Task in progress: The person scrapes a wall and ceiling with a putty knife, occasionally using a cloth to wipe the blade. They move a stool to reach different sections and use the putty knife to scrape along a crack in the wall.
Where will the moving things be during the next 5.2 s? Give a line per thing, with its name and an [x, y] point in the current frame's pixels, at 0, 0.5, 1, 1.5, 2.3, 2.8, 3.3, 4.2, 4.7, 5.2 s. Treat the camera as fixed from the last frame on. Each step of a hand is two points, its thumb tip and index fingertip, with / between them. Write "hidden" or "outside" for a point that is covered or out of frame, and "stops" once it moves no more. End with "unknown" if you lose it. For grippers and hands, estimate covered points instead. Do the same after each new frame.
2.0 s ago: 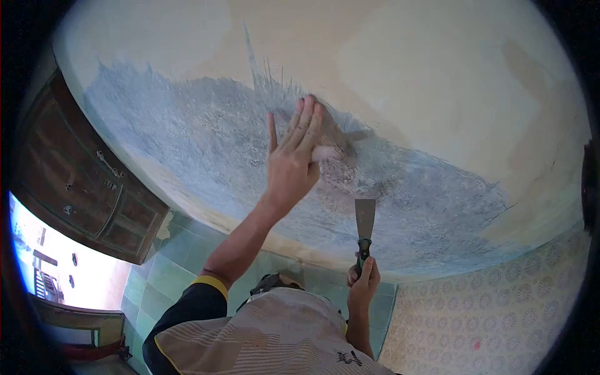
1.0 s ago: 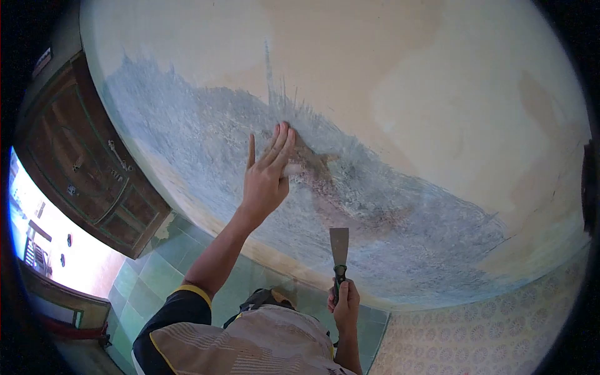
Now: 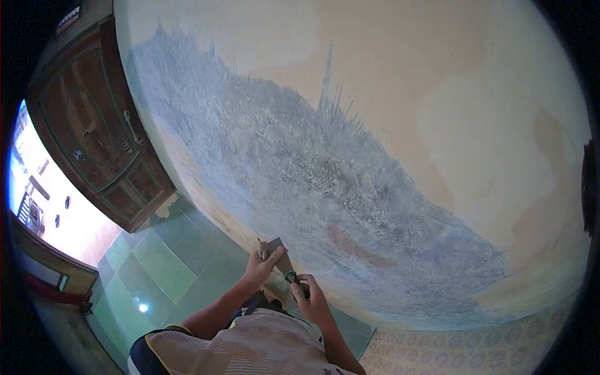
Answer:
putty knife with green and black handle: [287, 268] [290, 188] [295, 160] [293, 155] [293, 153] [292, 149] [293, 147] [293, 154] stops
folded brownish cloth: [263, 250] [272, 157] [279, 127] [278, 124] [279, 121] [278, 115] [278, 112] [281, 121] stops
left hand: [272, 245]/[278, 255] [294, 152]/[293, 168] [307, 123]/[298, 143] [305, 119]/[298, 138] [306, 118]/[301, 134] [306, 113]/[300, 131] [307, 110]/[298, 129] [307, 111]/[298, 134] [305, 112]/[294, 136] [309, 112]/[301, 134]
right hand: [295, 284]/[296, 281] [291, 211]/[281, 215] [298, 180]/[282, 191] [295, 175]/[275, 187] [292, 173]/[271, 184] [290, 167]/[270, 181] stops

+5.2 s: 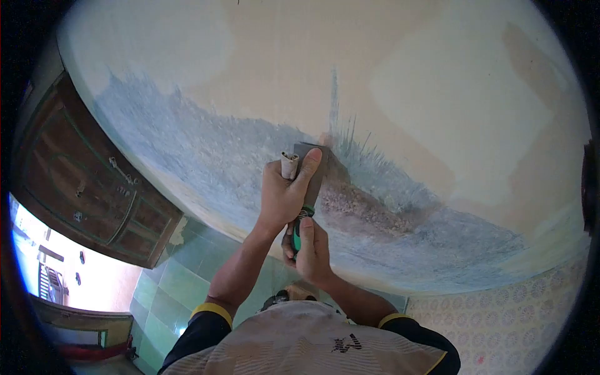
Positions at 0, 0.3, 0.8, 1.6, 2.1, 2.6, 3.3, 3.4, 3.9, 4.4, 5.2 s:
putty knife with green and black handle: [308, 200] [311, 198] [308, 194] [311, 183] [303, 189] [305, 196] [303, 200] [306, 197] [304, 198] [304, 196] [306, 191]
folded brownish cloth: [290, 165] [288, 165] [283, 155] [282, 161] [276, 167] [279, 172] [280, 174] [282, 170] [279, 171] [280, 170] [286, 167]
left hand: [317, 150]/[312, 173] [316, 147]/[312, 171] [316, 139]/[313, 160] [313, 153]/[311, 177] [305, 158]/[299, 182] [307, 158]/[300, 183] [309, 163]/[300, 189] [310, 161]/[297, 189] [311, 162]/[298, 188] [309, 156]/[301, 181] [311, 148]/[294, 179]

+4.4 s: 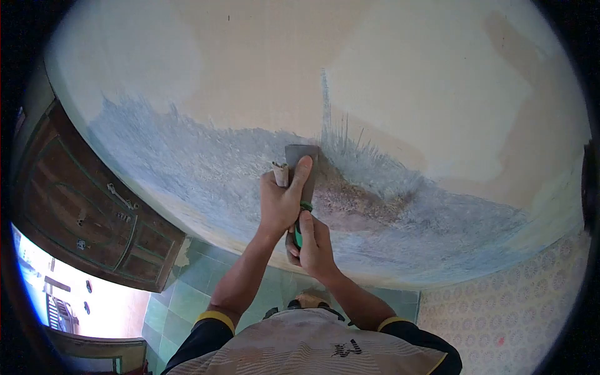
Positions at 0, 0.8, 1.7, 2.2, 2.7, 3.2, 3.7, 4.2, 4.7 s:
putty knife with green and black handle: [307, 197] [308, 192] [308, 199] [302, 192] [305, 183] [313, 179] [320, 201] [316, 200] [320, 187]
folded brownish cloth: [281, 174] [287, 171] [284, 177] [278, 167] [277, 155] [279, 147] [291, 172] [290, 169] [290, 155]
left hand: [307, 158]/[302, 183] [308, 150]/[295, 182] [309, 156]/[300, 183] [301, 151]/[295, 182] [304, 143]/[292, 178] [309, 139]/[301, 168] [316, 152]/[309, 174] [316, 149]/[306, 173] [323, 144]/[314, 177]
right hand: [306, 209]/[290, 229] [311, 202]/[294, 226] [310, 208]/[296, 231] [302, 206]/[287, 228] [310, 200]/[294, 226] [317, 198]/[303, 225] [321, 207]/[310, 233] [319, 207]/[305, 231] [324, 204]/[309, 228]

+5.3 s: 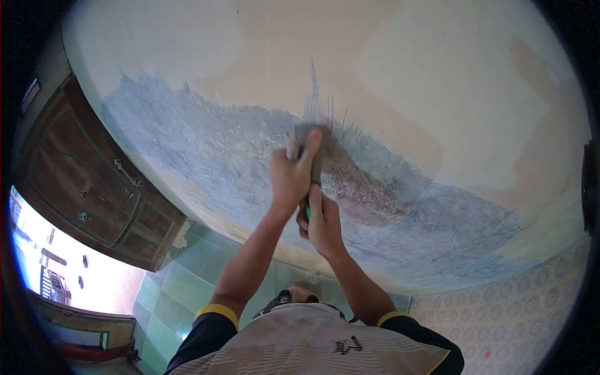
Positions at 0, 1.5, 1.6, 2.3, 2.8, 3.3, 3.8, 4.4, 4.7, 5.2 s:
putty knife with green and black handle: [315, 175] [319, 170] [316, 154] [362, 267] [359, 272] [352, 267] [365, 268] [356, 278] [354, 281] [347, 294]
folded brownish cloth: [292, 147] [294, 136] [288, 116] [273, 176] [291, 142] [343, 144] [329, 143] [282, 276] [256, 292] [268, 280]
left hand: [318, 131]/[306, 160] [324, 127]/[314, 141] [323, 117]/[314, 137] [285, 159]/[284, 150] [293, 151]/[293, 148] [323, 139]/[330, 139] [297, 141]/[305, 136] [283, 279]/[281, 277] [253, 291]/[250, 294] [268, 279]/[266, 278]
right hand: [317, 183]/[304, 206] [320, 179]/[306, 204] [319, 173]/[304, 200] [362, 271]/[358, 284] [359, 276]/[356, 288] [352, 273]/[350, 285] [363, 274]/[361, 285] [353, 285]/[355, 295] [350, 286]/[351, 295] [342, 298]/[340, 306]

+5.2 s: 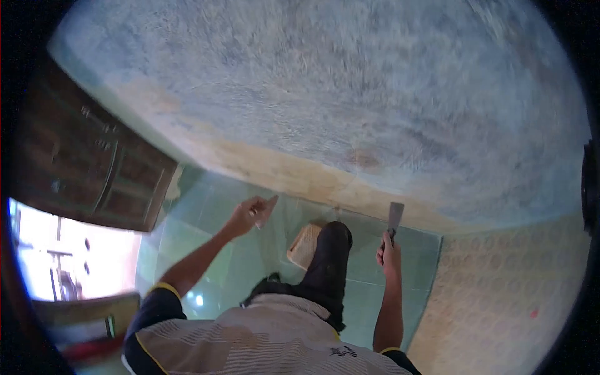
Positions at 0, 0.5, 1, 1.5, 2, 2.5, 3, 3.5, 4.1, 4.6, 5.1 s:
putty knife with green and black handle: [392, 228] [342, 322] [273, 331] [240, 347] outside outside outside outside [278, 369] [326, 355] [351, 343]
folded brownish cloth: [266, 211] [259, 293] [239, 317] [233, 344] outside outside [254, 370] [251, 373] [254, 365] [293, 355] [320, 349]
left hand: [267, 210]/[263, 208] [261, 292]/[261, 288] [235, 318]/[237, 312] [232, 338]/[232, 336] outside outside [253, 369]/[257, 365] [249, 371]/[256, 367] [250, 364]/[254, 356] [289, 352]/[292, 348] [318, 351]/[317, 347]
right hand: [385, 235]/[382, 248] [343, 318]/[334, 323] [260, 335]/[264, 332] [230, 357]/[239, 352] outside outside outside outside [261, 364]/[263, 367] [306, 357]/[310, 360] [332, 345]/[332, 349]

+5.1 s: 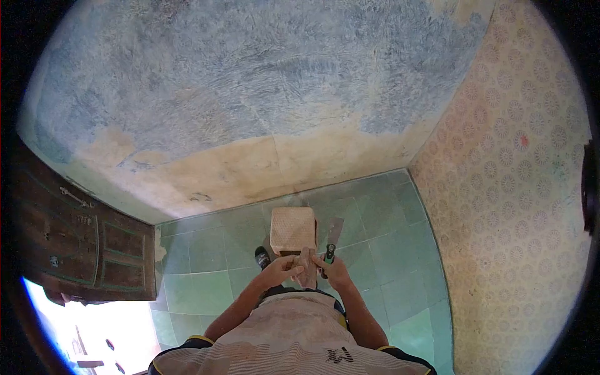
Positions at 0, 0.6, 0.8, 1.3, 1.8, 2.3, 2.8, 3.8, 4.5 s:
putty knife with green and black handle: [331, 246] [336, 220] [324, 205] [286, 176] [278, 180] [307, 179] [367, 104] outside outside
folded brownish cloth: [306, 268] [309, 238] [288, 229] [258, 198] [252, 201] [273, 187] [337, 92] hidden hidden
left hand: [302, 269]/[302, 269] [306, 234]/[304, 238] [292, 216]/[292, 223] [258, 189]/[259, 197] [253, 192]/[254, 198] [277, 185]/[280, 186] [339, 93]/[339, 88] outside outside
right hand: [314, 258]/[318, 263] [318, 228]/[320, 236] [308, 210]/[309, 220] [270, 185]/[274, 198] [264, 188]/[266, 197] [301, 183]/[303, 186] [366, 118]/[372, 107] outside outside

